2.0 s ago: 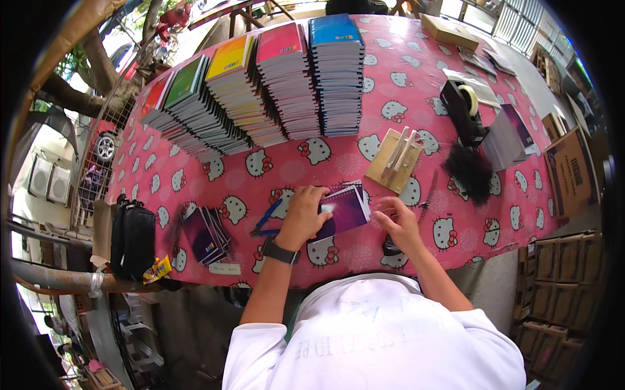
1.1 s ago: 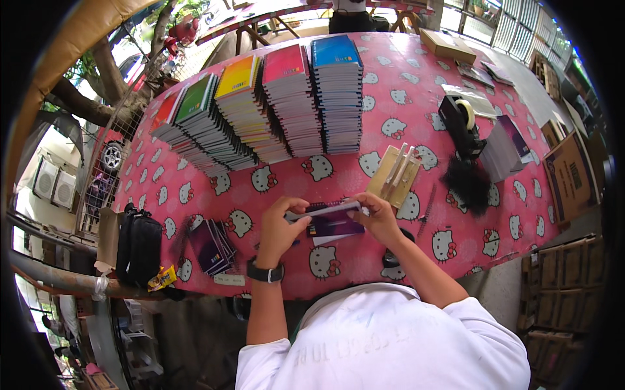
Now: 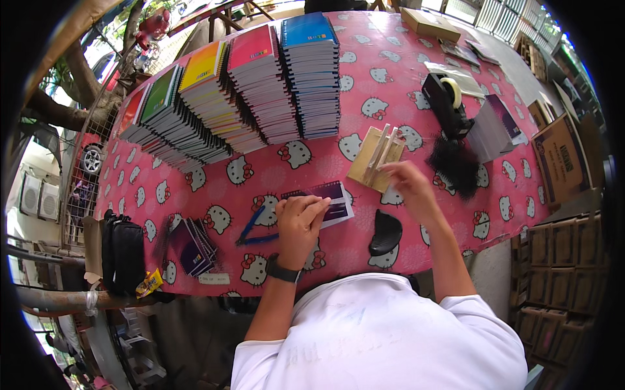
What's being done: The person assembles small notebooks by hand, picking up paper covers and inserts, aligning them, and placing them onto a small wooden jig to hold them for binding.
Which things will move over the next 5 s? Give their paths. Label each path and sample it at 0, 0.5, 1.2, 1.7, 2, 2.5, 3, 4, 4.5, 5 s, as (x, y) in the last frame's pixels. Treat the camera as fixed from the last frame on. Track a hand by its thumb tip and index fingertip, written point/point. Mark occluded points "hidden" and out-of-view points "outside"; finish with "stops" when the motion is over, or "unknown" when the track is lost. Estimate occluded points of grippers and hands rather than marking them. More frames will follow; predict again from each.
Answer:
small purple notebook: (316, 207) (316, 213) (317, 213) (313, 214) (314, 213) (315, 216) (310, 213) (309, 215) (313, 218) (306, 215)
black rubber pad: (385, 233) (385, 233) (385, 233) (385, 233) (390, 231) (387, 206) (325, 211) (318, 192) (316, 190) (317, 197)
black spiral binding coil: (391, 198) (359, 206) (358, 211) (363, 221) (366, 219) (375, 226) (363, 226) (319, 219) (322, 222) (297, 210)
left hand: (324, 209)/(328, 200) (327, 213)/(331, 205) (329, 215)/(331, 207) (353, 222)/(348, 211) (351, 224)/(346, 216) (332, 222)/(324, 211) (324, 219)/(317, 213) (316, 219)/(291, 206) (318, 221)/(293, 206) (318, 210)/(296, 199)
right hand: (389, 181)/(385, 170) (364, 204)/(357, 201) (363, 212)/(351, 206) (393, 229)/(383, 206) (392, 249)/(389, 218) (412, 201)/(377, 192) (346, 207)/(337, 196) (317, 199)/(321, 183) (311, 200)/(316, 181) (312, 210)/(310, 179)

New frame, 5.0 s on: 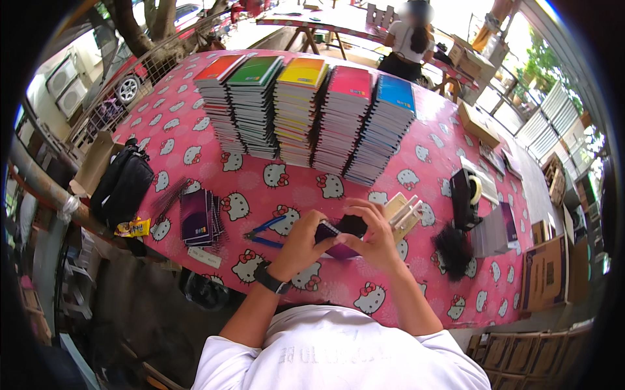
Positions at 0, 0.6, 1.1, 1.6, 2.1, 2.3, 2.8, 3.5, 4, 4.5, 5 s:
small purple notebook: (334, 236) (329, 245) (312, 244) (188, 215) (194, 213) stops
black rubber pad: (352, 225) (344, 219) (344, 219) (340, 229) (405, 244) (395, 278) (423, 270) stops
black spiral binding coil: (333, 228) (329, 241) (312, 239) hidden hidden hidden hidden hidden hidden hidden hidden
left hand: (337, 239)/(325, 222) (337, 248)/(328, 238) (323, 246)/(313, 237) (193, 190)/(195, 183) (333, 262)/(340, 243) (330, 259)/(341, 239) (329, 255)/(337, 240) (330, 255)/(337, 241) (331, 253)/(336, 241) (331, 253)/(336, 241) (332, 242)/(340, 233)
right hand: (338, 236)/(347, 210) (332, 245)/(343, 236) (322, 243)/(320, 232) (334, 245)/(339, 208) (379, 264)/(401, 228) (373, 298)/(390, 267) (375, 279)/(389, 257) (376, 277)/(388, 256) (367, 273)/(377, 253) (359, 274)/(368, 250) (351, 271)/(363, 248)

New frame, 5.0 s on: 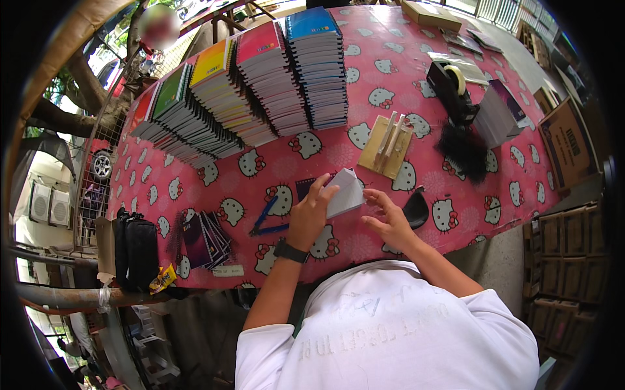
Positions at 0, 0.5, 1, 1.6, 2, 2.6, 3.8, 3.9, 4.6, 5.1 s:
small purple notebook: (334, 194) (338, 194) (326, 176) (321, 191) (333, 188) (331, 193) (330, 196) (330, 196) (330, 200) (327, 207)
black rubber pad: (415, 210) (415, 210) (415, 210) (415, 210) (415, 210) (415, 210) (415, 210) (415, 210) (404, 213) (408, 169)
black spiral binding coil: hidden hidden hidden hidden hidden hidden (376, 190) (376, 190) (380, 203) (383, 214)
left hand: (329, 200)/(333, 187) (338, 208)/(340, 192) (321, 205)/(328, 187) (315, 196)/(298, 175) (333, 197)/(345, 183) (345, 196)/(344, 188) (355, 196)/(346, 191) (355, 196)/(346, 190) (362, 204)/(360, 196) (341, 212)/(331, 203)
right hand: (362, 220)/(365, 191) (356, 214)/(358, 185) (361, 162)/(345, 155) (339, 177)/(338, 161) (451, 148)/(454, 137) (444, 142)/(441, 126) (378, 190)/(367, 183) (378, 192)/(366, 183) (413, 223)/(414, 195) (453, 174)/(412, 170)

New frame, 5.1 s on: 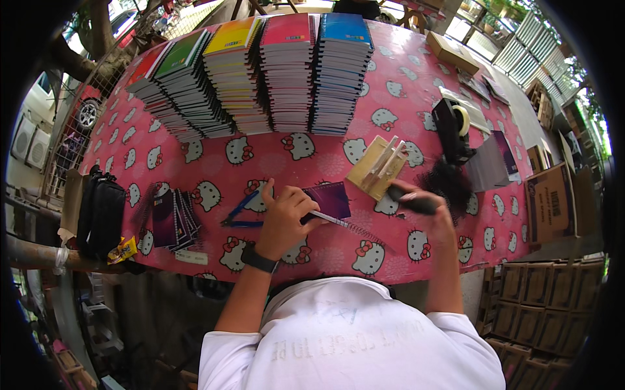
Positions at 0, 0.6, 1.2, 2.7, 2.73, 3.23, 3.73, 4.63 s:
small purple notebook: (311, 214) (310, 209) (328, 202) (316, 210) (316, 210) (320, 214) (323, 218) (324, 220)
black rubber pad: (413, 201) (344, 208) (363, 177) (335, 202) stops
left hand: (323, 222)/(315, 212) (323, 223)/(319, 197) (316, 188)/(302, 172) (307, 211)/(295, 193) (307, 210)/(295, 192) (313, 217)/(313, 203) (315, 215)/(318, 204) (317, 216)/(318, 207)
right hand: (444, 212)/(403, 198) (358, 220)/(341, 205) (387, 186)/(358, 174) (341, 206)/(331, 194) (342, 208)/(329, 197) (355, 198)/(332, 189) stops

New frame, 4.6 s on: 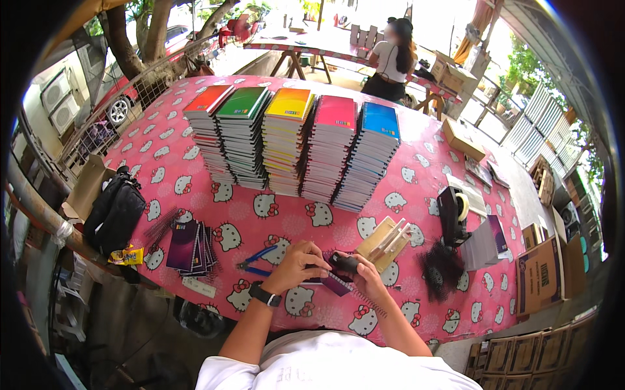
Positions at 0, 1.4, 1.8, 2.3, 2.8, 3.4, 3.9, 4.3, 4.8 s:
small purple notebook: (332, 281) (329, 278) (319, 280) (311, 271) (316, 269) (308, 274) (296, 285) (292, 281) (172, 246)
black rubber pad: (344, 264) (339, 263) (337, 259) (341, 266) hidden hidden hidden hidden (324, 272)
black spiral binding coil: (365, 299) (348, 291) (327, 292) (322, 269) (316, 260) (308, 262) (292, 268) (288, 269) hidden
left hand: (326, 277)/(329, 269) (311, 265)/(311, 254) (306, 260)/(308, 249) (297, 254)/(300, 245) (319, 265)/(317, 256) (310, 266)/(301, 261) (295, 275)/(283, 272) (291, 272)/(277, 271) (166, 259)/(154, 256)
right hand: (360, 264)/(341, 254) (340, 271)/(337, 260) (333, 268)/(330, 257) (333, 262)/(338, 241) (321, 264)/(332, 257) (316, 264)/(316, 256) (298, 270)/(299, 253) (298, 275)/(298, 246) (326, 281)/(332, 244)

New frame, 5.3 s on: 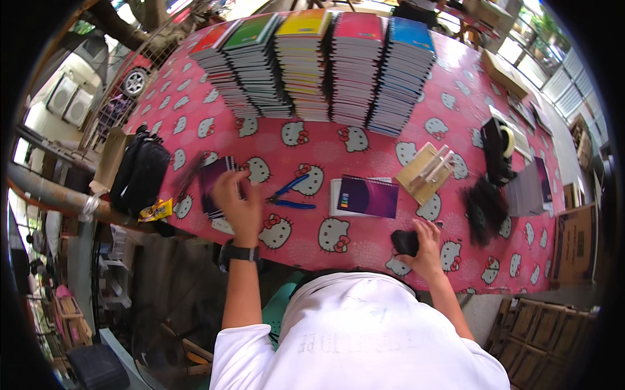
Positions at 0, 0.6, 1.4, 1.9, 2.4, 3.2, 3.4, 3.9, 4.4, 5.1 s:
left hand: (262, 189)/(248, 178) (360, 217)/(366, 200) (363, 212)/(366, 200) (362, 206)/(370, 197) (364, 214)/(373, 199) (362, 191)/(362, 176) (361, 191)/(361, 174) (363, 197)/(360, 182) (366, 210)/(365, 195) (366, 205)/(365, 195)
right hand: (400, 255)/(416, 219) (406, 235)/(409, 219) (404, 235)/(406, 219) (388, 225)/(396, 199) (387, 224)/(396, 189) (399, 195)/(396, 187) (392, 202)/(396, 190) (396, 188)/(398, 179) (384, 194)/(390, 177) (397, 186)/(394, 178)

